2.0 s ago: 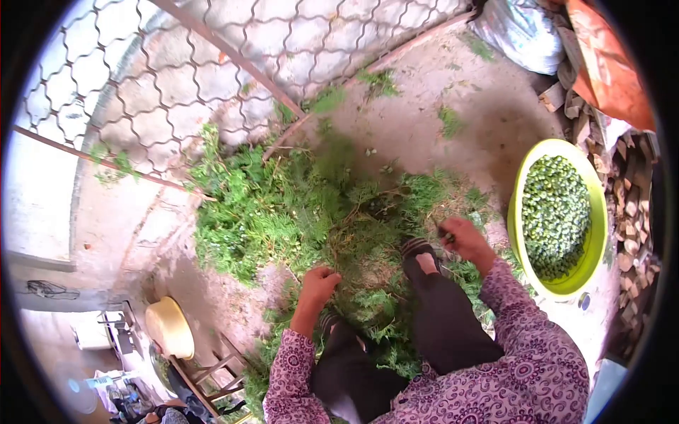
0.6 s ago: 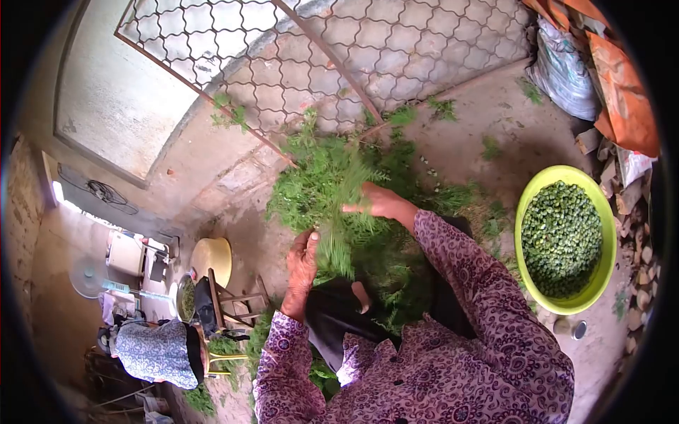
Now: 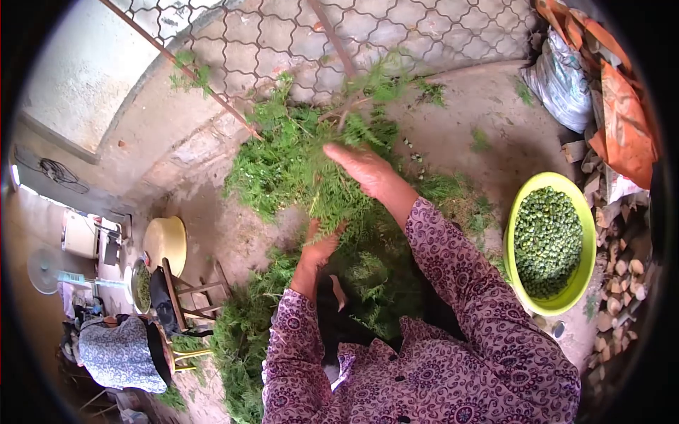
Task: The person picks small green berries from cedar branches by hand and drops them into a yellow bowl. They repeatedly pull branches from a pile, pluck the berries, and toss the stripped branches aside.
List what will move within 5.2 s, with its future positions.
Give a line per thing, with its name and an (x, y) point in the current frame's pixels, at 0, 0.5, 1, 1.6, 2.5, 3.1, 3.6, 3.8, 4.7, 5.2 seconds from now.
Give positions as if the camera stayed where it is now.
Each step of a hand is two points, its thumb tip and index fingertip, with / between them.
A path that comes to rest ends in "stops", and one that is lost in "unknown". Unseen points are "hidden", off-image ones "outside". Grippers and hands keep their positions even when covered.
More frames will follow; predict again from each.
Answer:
green cedar branch: (342, 175) (285, 183) (292, 188) (294, 172) (292, 172) (293, 175) (280, 185) (276, 189) (284, 194) (275, 187)
left hand: (339, 228)/(338, 214) (267, 205)/(269, 199) (251, 205)/(261, 201) (262, 203)/(276, 199) (260, 202)/(276, 197) (258, 202)/(273, 196) (240, 214)/(257, 210) (236, 216)/(252, 210) (235, 217)/(250, 210) (238, 227)/(245, 213)
right hand: (326, 148)/(330, 153) (359, 125)/(348, 138) (377, 117)/(366, 129) (312, 208)/(311, 203) (301, 207)/(306, 203) (305, 198)/(311, 201) (306, 221)/(302, 218) (305, 229)/(305, 226) (304, 241)/(306, 236) (311, 234)/(311, 237)

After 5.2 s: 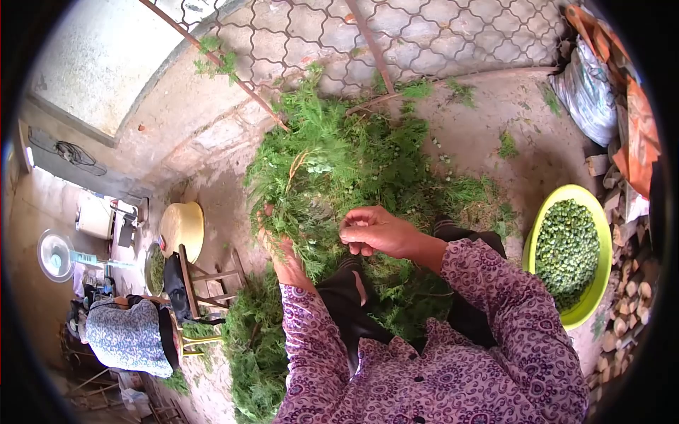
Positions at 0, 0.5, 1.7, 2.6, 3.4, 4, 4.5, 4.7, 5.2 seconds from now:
green cedar branch: (302, 180) (311, 183) (303, 194) (313, 181) (313, 176) (363, 164) (392, 161) (362, 172) (326, 173)
handful of small green berries: hidden hidden (359, 222) hidden (389, 180) hidden hidden hidden hidden
left hand: (261, 219)/(269, 205) (267, 210)/(276, 205) (249, 205)/(264, 207) (284, 187)/(309, 201) (279, 201)/(302, 212) (352, 213)/(348, 202) (382, 212)/(362, 190) (379, 207)/(367, 196) (330, 189)/(342, 189)
right hand: (344, 234)/(343, 237) (317, 236)/(317, 243) (355, 210)/(354, 220) (347, 223)/(350, 217) (376, 158)/(375, 164) (374, 166)/(382, 175) (364, 178)/(376, 180) (359, 187)/(367, 181) (367, 165)/(367, 167)

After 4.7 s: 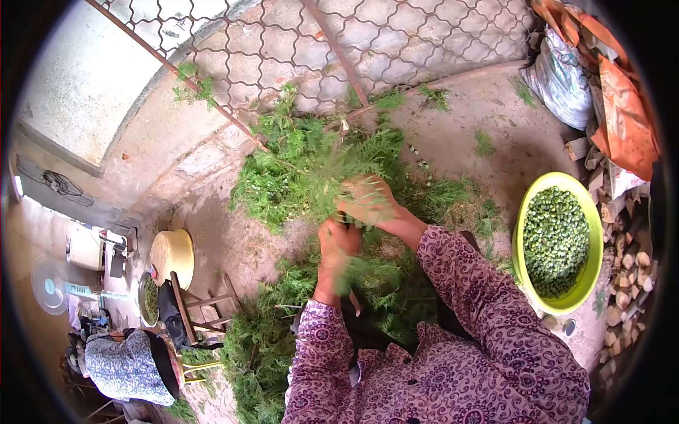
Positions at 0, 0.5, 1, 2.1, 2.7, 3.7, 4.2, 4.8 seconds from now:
green cedar branch: (339, 185) (306, 190) (290, 194) (287, 196) (292, 189) (298, 193) (302, 188) (314, 192)
left hand: (359, 217)/(347, 209) (310, 205)/(322, 204) (298, 205)/(310, 197) (288, 213)/(304, 203) (297, 216)/(307, 205) (284, 231)/(308, 222) (299, 225)/(326, 227) (328, 208)/(327, 206)
right hand: (338, 200)/(345, 194) (342, 178)/(343, 180) (324, 219)/(324, 214) (315, 218)/(318, 219) (311, 228)/(317, 221) (352, 184)/(349, 180) (341, 188)/(336, 182) (334, 215)/(345, 214)

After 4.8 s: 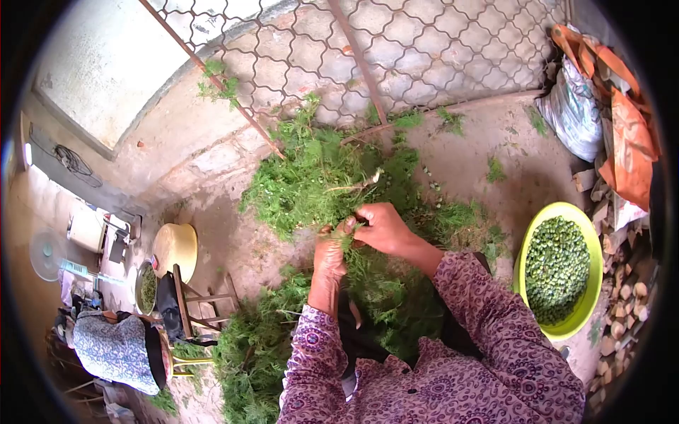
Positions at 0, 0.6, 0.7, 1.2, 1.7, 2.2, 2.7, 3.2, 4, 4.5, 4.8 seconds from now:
green cedar branch: (334, 201) (314, 220) (304, 223) (305, 235) (310, 233) (318, 214) (385, 195) (351, 185) (307, 214) (301, 219) (291, 232)
left hand: (347, 218)/(344, 217) (324, 220)/(330, 215) (309, 222)/(316, 215) (310, 240)/(317, 231) (315, 243)/(323, 226) (310, 227)/(311, 225) (378, 247)/(372, 235) (364, 213)/(360, 210) (284, 209)/(294, 208) (271, 215)/(285, 207) (261, 228)/(270, 217)
right hand: (352, 226)/(363, 226) (368, 233)/(368, 235) (407, 221)/(405, 218) (559, 232)/(570, 224) (344, 230)/(336, 203) (347, 200)/(357, 201) (394, 159)/(407, 171) (399, 149)/(403, 139) (364, 220)/(366, 211) (345, 247)/(363, 248) (353, 274)/(345, 275)

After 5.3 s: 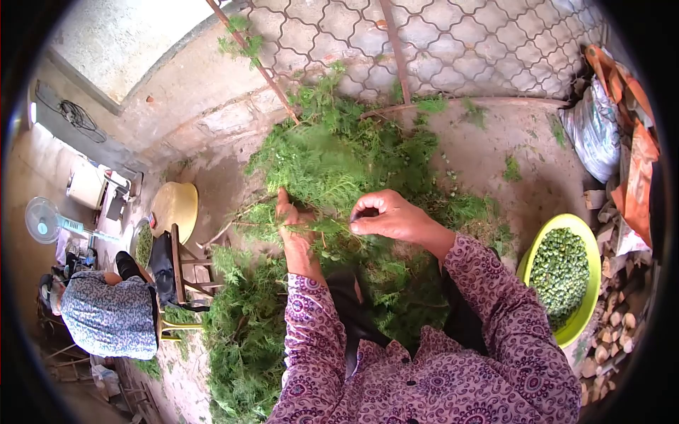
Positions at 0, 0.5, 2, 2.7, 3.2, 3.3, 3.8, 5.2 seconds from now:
green cedar branch: (310, 196) (317, 180) (338, 164) (333, 179) (325, 186) (327, 187) (320, 185) (311, 192)
left hand: (280, 188)/(290, 181) (275, 189)/(289, 182) (326, 176)/(342, 170) (320, 171)/(326, 168) (296, 178)/(303, 175) (301, 177)/(309, 174) (308, 179)/(316, 178) (282, 186)/(289, 186)
right hand: (355, 225)/(355, 221) (390, 160)/(391, 166) (362, 197)/(366, 188) (396, 156)/(392, 155) (364, 198)/(363, 200) (360, 201)/(359, 201) (353, 198)/(353, 199) (364, 198)/(365, 195)

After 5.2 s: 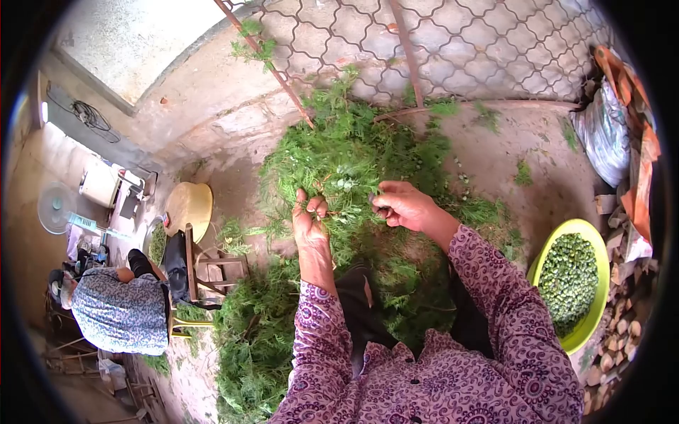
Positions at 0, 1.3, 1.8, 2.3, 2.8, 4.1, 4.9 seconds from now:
green cedar branch: (324, 196) (315, 208) (322, 203) (330, 200) (334, 197) (347, 190) (326, 196)
left hand: (295, 190)/(302, 190) (281, 199)/(292, 194) (293, 196)/(301, 196) (302, 193)/(312, 191) (303, 191)/(317, 188) (318, 182)/(332, 183) (296, 186)/(312, 182)
right hand: (375, 202)/(377, 199) (370, 235)/(370, 236) (357, 229)/(357, 233) (354, 222)/(353, 221) (355, 227)/(362, 231) (364, 212)/(364, 220) (368, 249)/(366, 255)

